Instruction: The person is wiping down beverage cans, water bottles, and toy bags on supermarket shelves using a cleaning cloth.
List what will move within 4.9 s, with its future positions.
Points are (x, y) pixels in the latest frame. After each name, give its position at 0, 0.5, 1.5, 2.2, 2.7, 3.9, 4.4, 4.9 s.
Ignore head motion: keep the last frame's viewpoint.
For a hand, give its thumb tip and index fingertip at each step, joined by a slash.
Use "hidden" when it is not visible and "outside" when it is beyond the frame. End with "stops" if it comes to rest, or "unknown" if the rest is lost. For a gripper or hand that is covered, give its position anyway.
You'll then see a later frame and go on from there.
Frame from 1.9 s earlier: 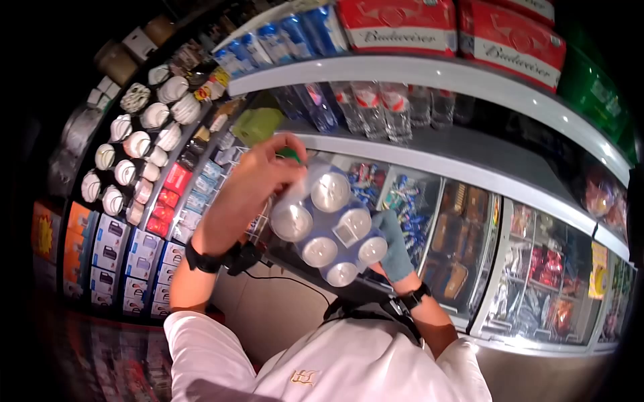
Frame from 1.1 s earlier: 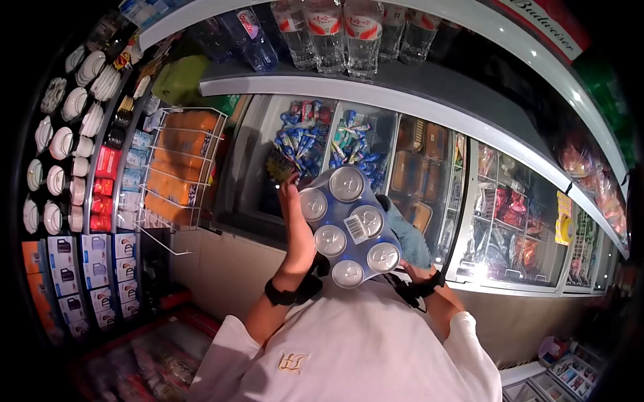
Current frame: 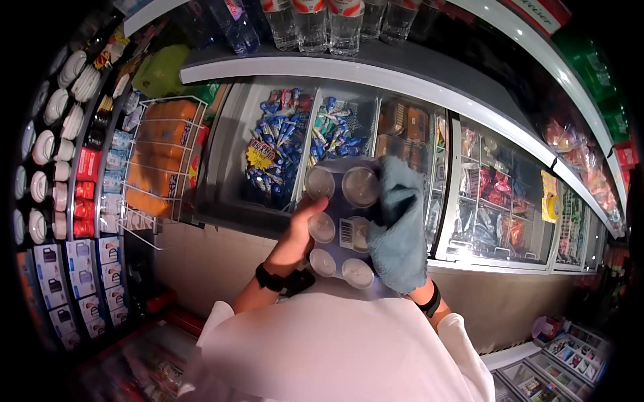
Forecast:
six-pack of blue and silver beer cans: (344, 223) (365, 236) (324, 220) (333, 224) (332, 244) (295, 248) (329, 239) (329, 217)
blue-gray cleaning cloth: (399, 226) (434, 225) (398, 258) (407, 223) (393, 225) (360, 238) (384, 222) (389, 219)
left hand: (321, 196)/(332, 183) (311, 207)/(331, 197) (292, 220)/(312, 203) (269, 244)/(278, 173) (299, 205)/(317, 207) (302, 208)/(329, 213) (298, 205)/(327, 211) (274, 185)/(302, 189)
right hand: (388, 231)/(399, 193) (410, 220)/(416, 165) (370, 235)/(382, 192) (386, 199)/(372, 176) (373, 215)/(374, 192) (348, 242)/(343, 215) (367, 217)/(354, 200) (382, 189)/(359, 190)

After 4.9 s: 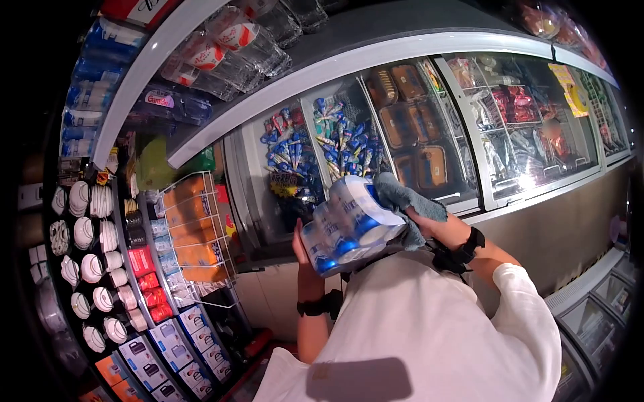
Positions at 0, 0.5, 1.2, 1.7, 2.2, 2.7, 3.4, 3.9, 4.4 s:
six-pack of blue and silver beer cans: (351, 226) (369, 201) (348, 183) (351, 184) (358, 181) (353, 194) (360, 169) (342, 145) (343, 144)
blue-gray cleaning cloth: (408, 204) (416, 178) (372, 150) (373, 151) (365, 187) (356, 175) (398, 166) (373, 154) (367, 167)
left hand: (291, 218)/(317, 208) (335, 197)/(350, 189) (341, 188)/(357, 185) (333, 191)/(352, 187) (349, 207)/(352, 193) (343, 211)/(339, 204) (366, 196)/(355, 157) (348, 171)/(330, 132) (347, 164)/(330, 133)
right hand: (386, 178)/(367, 187) (410, 178)/(403, 179) (367, 175)/(365, 160) (370, 180)/(357, 156) (369, 202)/(353, 182) (356, 187)/(346, 168) (386, 171)/(383, 165) (367, 157)/(361, 147) (358, 162)/(342, 163)

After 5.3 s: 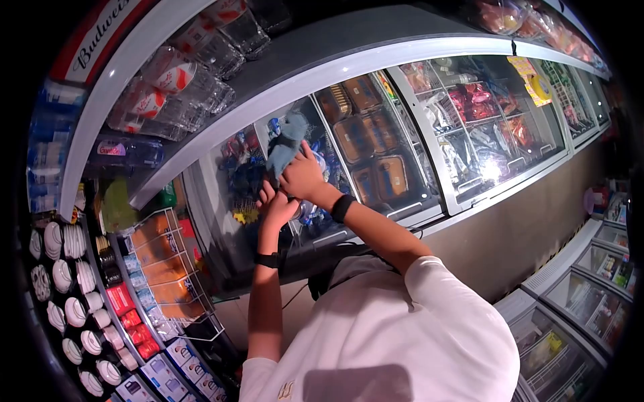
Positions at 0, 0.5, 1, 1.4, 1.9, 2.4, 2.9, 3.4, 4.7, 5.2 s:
six-pack of blue and silver beer cans: (300, 176) (295, 180) (299, 190) (305, 208) (220, 270) hidden hidden hidden hidden hidden
blue-gray cleaning cloth: (286, 144) (300, 146) (334, 164) (344, 185) (262, 230) hidden hidden (241, 228) (394, 244) (373, 230)
left hand: (301, 195)/(284, 172) (303, 193)/(286, 166) (286, 202)/(276, 198) (270, 227)/(271, 216) (173, 319)/(180, 320) unknown
right hand: (286, 174)/(289, 170) (298, 165)/(303, 162) (334, 175)/(329, 166) (340, 185)/(332, 179) (255, 223)/(241, 210) unknown

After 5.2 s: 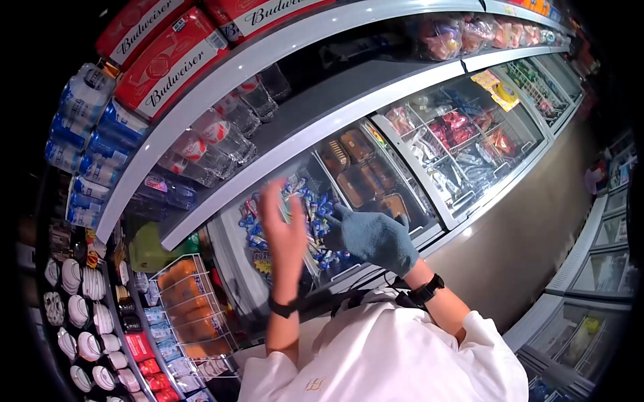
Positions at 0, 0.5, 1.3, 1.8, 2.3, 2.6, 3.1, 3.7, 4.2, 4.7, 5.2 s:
blue-gray cleaning cloth: (374, 239) (412, 225) (412, 202) (438, 189) (413, 194) (397, 212) (424, 196) (425, 194) (426, 190) (442, 181) (406, 206)
clear water bottle with red label: (225, 138) (226, 137) (228, 132) (253, 147) (385, 216) (376, 211) (407, 197) (411, 200) (412, 196) (415, 224) (387, 217)
left hand: (298, 196)/(287, 180) (227, 126)/(200, 130) (241, 112)/(212, 121) (271, 132)/(252, 130) (375, 184)/(377, 174) (371, 178)/(371, 171) (403, 179)/(391, 167) (424, 229)/(412, 216) (418, 230)/(400, 214) (412, 259)/(402, 239) (385, 244)/(399, 248)
right hand: (394, 209)/(362, 212) (410, 208)/(395, 205) (413, 180)/(392, 191) (423, 180)/(423, 180) (421, 196)/(399, 190) (407, 208)/(387, 214) (432, 162)/(402, 173) (435, 175)/(416, 173) (434, 171)/(425, 169) (438, 164)/(433, 162) (402, 198)/(398, 183)

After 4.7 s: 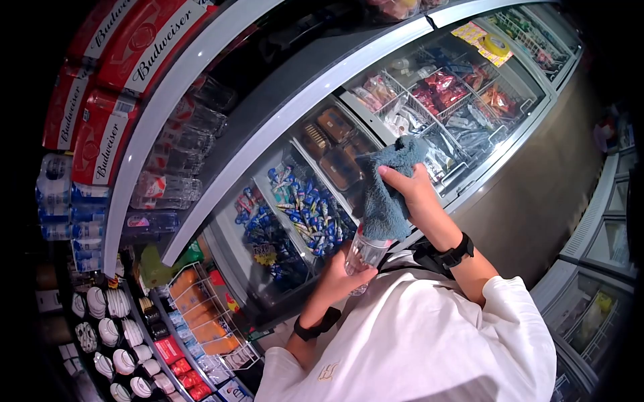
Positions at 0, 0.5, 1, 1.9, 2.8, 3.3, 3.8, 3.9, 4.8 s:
blue-gray cleaning cloth: (389, 186) (349, 219) (341, 189) (344, 231) (400, 150) (391, 188) (378, 265) (372, 267) (409, 209)
clear water bottle with red label: (376, 226) (339, 224) (335, 231) (365, 261) (386, 214) (355, 247) (306, 258) (301, 254) (168, 221)
left hand: (373, 267)/(364, 242) (335, 258)/(359, 255) (351, 246)/(362, 243) (300, 209)/(315, 208) (351, 245)/(345, 220) (363, 272)/(361, 246) (292, 219)/(307, 210) (291, 209)/(302, 201) (155, 163)/(166, 159)
right hand: (381, 166)/(379, 161) (338, 215)/(342, 191) (360, 163)/(333, 169) (334, 220)/(326, 228) (397, 142)/(395, 134) (390, 174)/(384, 160) (379, 261)/(360, 241) (368, 253)/(353, 233) (409, 181)/(398, 178)

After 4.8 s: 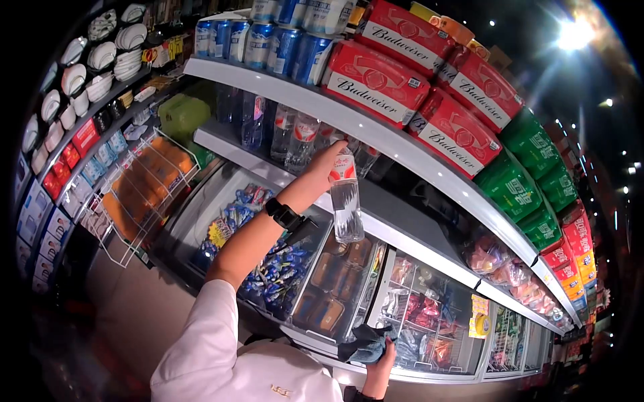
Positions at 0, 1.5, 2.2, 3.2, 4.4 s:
blue-gray cleaning cloth: (366, 344) (400, 336) (390, 317) (381, 336) (408, 330)
clear water bottle with red label: (345, 193) (331, 145) stops
left hand: (347, 137)/(348, 145) (349, 256)/(355, 241) (386, 336)/(385, 332) (397, 149)/(385, 151) (396, 177)/(385, 159)
right hand: (386, 333)/(382, 325) (419, 325)/(408, 313) (380, 319)/(366, 317) (405, 327)/(394, 315) (423, 313)/(410, 311)

